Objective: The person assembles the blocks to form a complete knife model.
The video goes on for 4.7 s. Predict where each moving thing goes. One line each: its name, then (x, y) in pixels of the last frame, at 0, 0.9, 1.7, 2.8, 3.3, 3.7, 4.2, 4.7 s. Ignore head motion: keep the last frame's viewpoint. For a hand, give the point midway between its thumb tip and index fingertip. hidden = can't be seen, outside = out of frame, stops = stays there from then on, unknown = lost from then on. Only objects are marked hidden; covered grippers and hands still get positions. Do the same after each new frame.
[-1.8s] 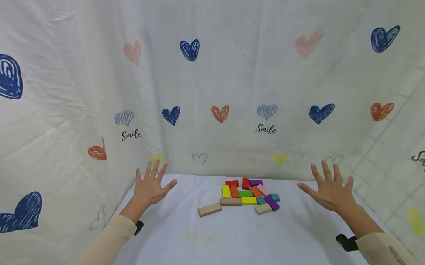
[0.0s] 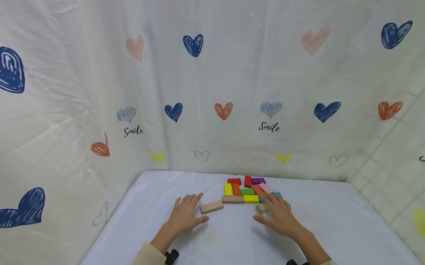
long darker wooden block: (233, 199) (233, 199) (232, 200) (235, 207) (236, 213) stops
left hand: (211, 206) (211, 211) (209, 215) stops
right hand: (262, 206) (247, 200) (244, 201) (248, 209) (249, 216) stops

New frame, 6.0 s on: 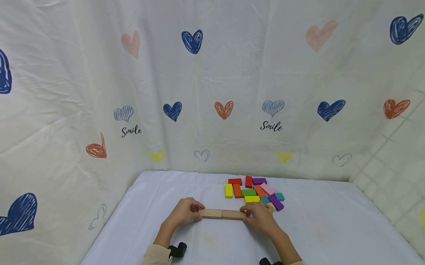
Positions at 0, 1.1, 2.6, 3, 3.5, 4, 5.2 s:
right hand: (247, 217) (247, 216) (270, 201) (277, 204) (275, 210) (275, 208) (271, 214)

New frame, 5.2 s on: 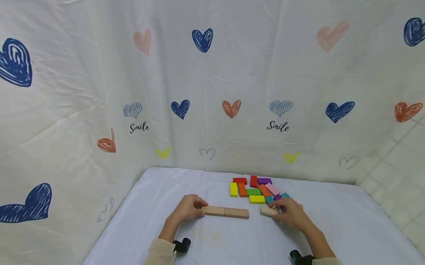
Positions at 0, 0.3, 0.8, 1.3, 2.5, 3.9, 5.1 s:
short pale wooden block: (269, 211) (267, 214) (263, 215) (259, 215) stops
purple block: (278, 198) (278, 198) (278, 198) (278, 198) (278, 198) (283, 202) (285, 209)
right hand: (276, 214) (273, 216) (269, 217) (266, 217) (264, 217) (289, 205) (294, 211)

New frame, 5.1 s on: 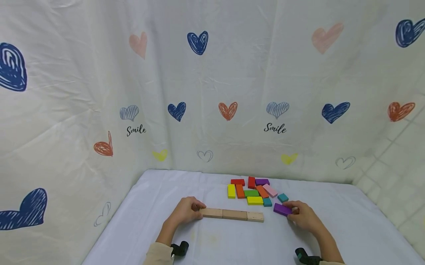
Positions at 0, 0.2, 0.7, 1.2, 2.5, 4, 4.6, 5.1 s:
purple block: (282, 210) (282, 211) (278, 214) (275, 217) stops
right hand: (292, 211) (291, 212) (287, 215) (285, 218) (280, 219) (272, 203) (264, 201) (261, 203)

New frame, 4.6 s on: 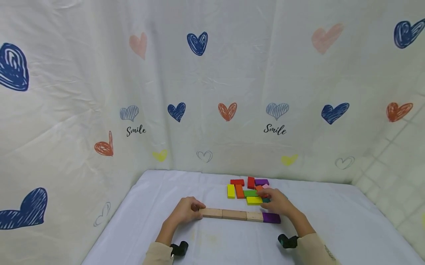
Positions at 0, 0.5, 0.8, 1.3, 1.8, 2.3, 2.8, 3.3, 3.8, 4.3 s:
yellow block: (254, 200) (253, 202) (254, 199) (268, 201) (288, 209) (294, 218) (291, 218) stops
right hand: (264, 201) (260, 203) (261, 202) (275, 202) (295, 212) (301, 219) (298, 220) stops

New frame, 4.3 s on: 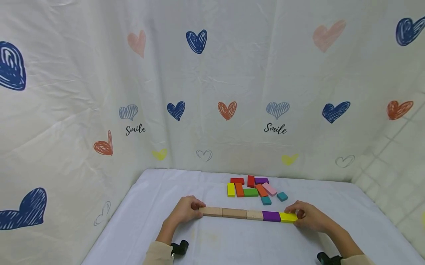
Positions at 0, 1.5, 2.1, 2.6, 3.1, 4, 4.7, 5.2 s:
green block: (251, 192) (251, 192) (251, 195) (252, 196) (252, 198) (248, 219) (245, 222) (244, 222)
right hand: (296, 219) (259, 192) (257, 196) (258, 197) (259, 199) (253, 220) (251, 224) (251, 225)

